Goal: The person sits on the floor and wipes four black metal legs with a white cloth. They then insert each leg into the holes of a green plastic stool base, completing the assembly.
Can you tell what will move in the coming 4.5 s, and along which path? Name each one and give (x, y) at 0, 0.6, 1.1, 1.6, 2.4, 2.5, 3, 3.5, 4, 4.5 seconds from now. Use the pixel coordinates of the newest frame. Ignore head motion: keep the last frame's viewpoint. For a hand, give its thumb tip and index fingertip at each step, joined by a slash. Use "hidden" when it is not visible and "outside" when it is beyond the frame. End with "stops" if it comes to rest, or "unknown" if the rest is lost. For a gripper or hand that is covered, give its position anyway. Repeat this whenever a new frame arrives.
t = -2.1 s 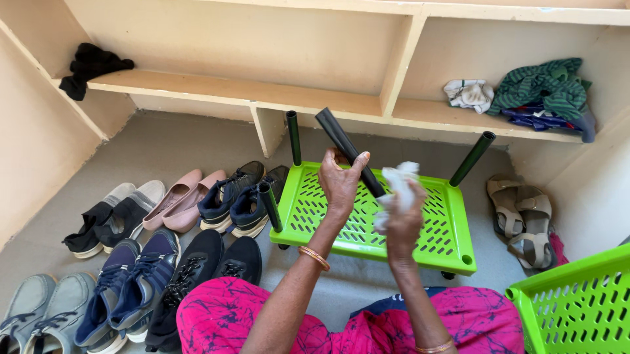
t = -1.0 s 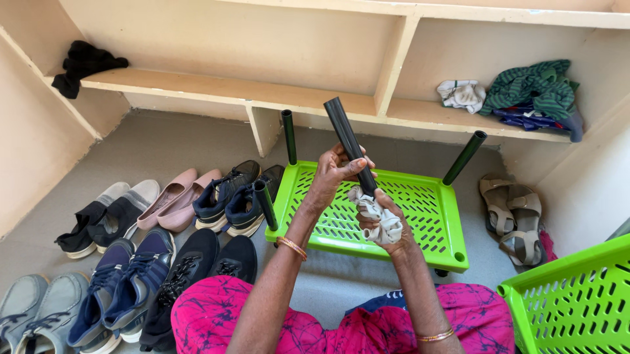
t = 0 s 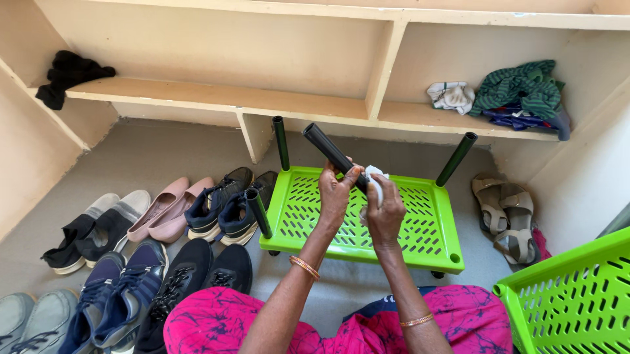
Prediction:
black tube leg: (340, 160) (351, 167) (374, 193) (374, 179) (344, 161) (339, 162) (335, 161) (340, 160) (339, 157) (361, 160)
white cloth: (373, 187) (391, 193) (389, 171) (378, 182) (349, 210) (352, 199) (350, 213) (352, 226) (354, 227) (372, 215)
left hand: (356, 168)/(349, 161) (363, 174)/(348, 161) (379, 202)/(380, 182) (354, 185)/(372, 207) (348, 130)/(352, 135) (347, 131)/(346, 139) (347, 130)/(343, 149) (358, 137)/(347, 154) (355, 138)/(351, 148) (378, 174)/(360, 166)
right hand: (380, 185)/(381, 178) (407, 182)/(401, 177) (379, 155)/(381, 142) (372, 163)/(371, 153) (331, 198)/(337, 190) (332, 197)/(346, 189) (331, 206)/(340, 190) (334, 211)/(335, 203) (340, 213)/(343, 205) (380, 177)/(367, 172)

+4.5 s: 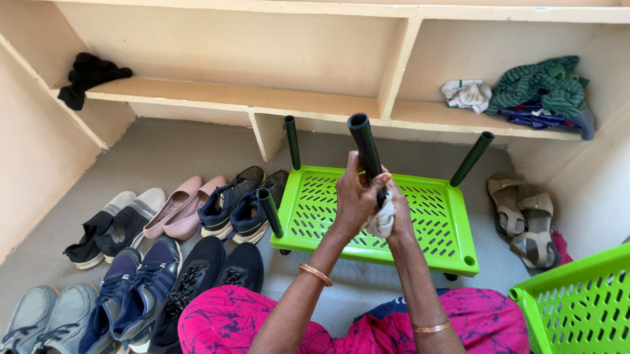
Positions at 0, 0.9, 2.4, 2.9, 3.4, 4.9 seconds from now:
black tube leg: (371, 160) (345, 155) (373, 162) (371, 165) (369, 180) (353, 156)
white cloth: (382, 215) (370, 206) (381, 151) (381, 171) (375, 175) (366, 216)
left hand: (389, 174)/(371, 166) (361, 159)/(349, 153) (370, 167)/(370, 167) (351, 175)/(351, 150) (378, 140)/(364, 142) (358, 139)/(355, 140)
right hand: (391, 178)/(377, 173) (382, 171)/(369, 177) (393, 143)/(393, 134) (384, 160)/(383, 154) (355, 174)/(370, 161) (351, 211)/(355, 205)

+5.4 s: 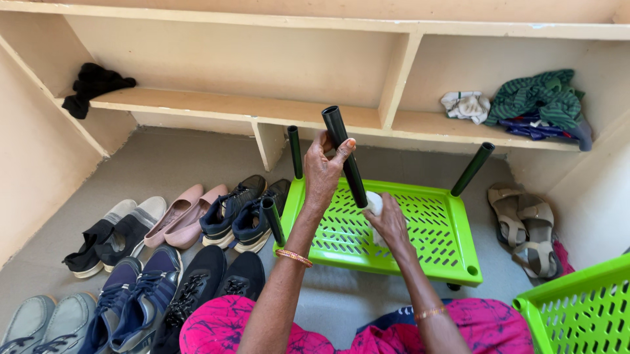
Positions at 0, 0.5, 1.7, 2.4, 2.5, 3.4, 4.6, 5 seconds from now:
black tube leg: (346, 157) (415, 193) (496, 234) (495, 236) stops
left hand: (354, 139)/(343, 140) (433, 192)/(417, 176) (437, 261)/(449, 252) (448, 268)/(448, 250) (455, 275)/(455, 244) (464, 263)/(464, 235) stops
right hand: (364, 213)/(379, 197) (413, 206)/(415, 183) (485, 237)/(497, 230) (480, 235)/(497, 230) (482, 229)/(496, 218) (486, 211)/(487, 219) (478, 218)/(482, 231) (491, 218)/(484, 228)

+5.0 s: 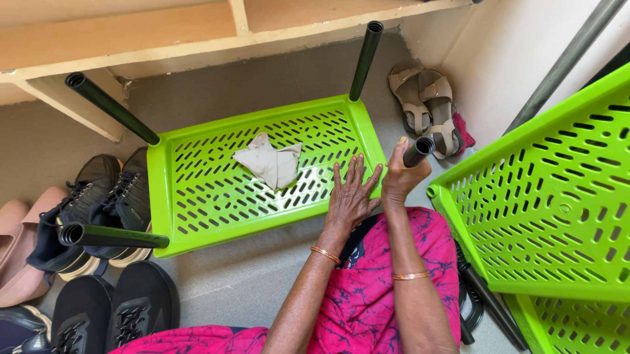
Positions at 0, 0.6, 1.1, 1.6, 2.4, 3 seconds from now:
right hand: (403, 143)/(397, 156) (390, 151)/(395, 168) (402, 141)/(396, 151) (390, 152)/(395, 164) (394, 145)/(393, 156) (401, 143)/(398, 155)

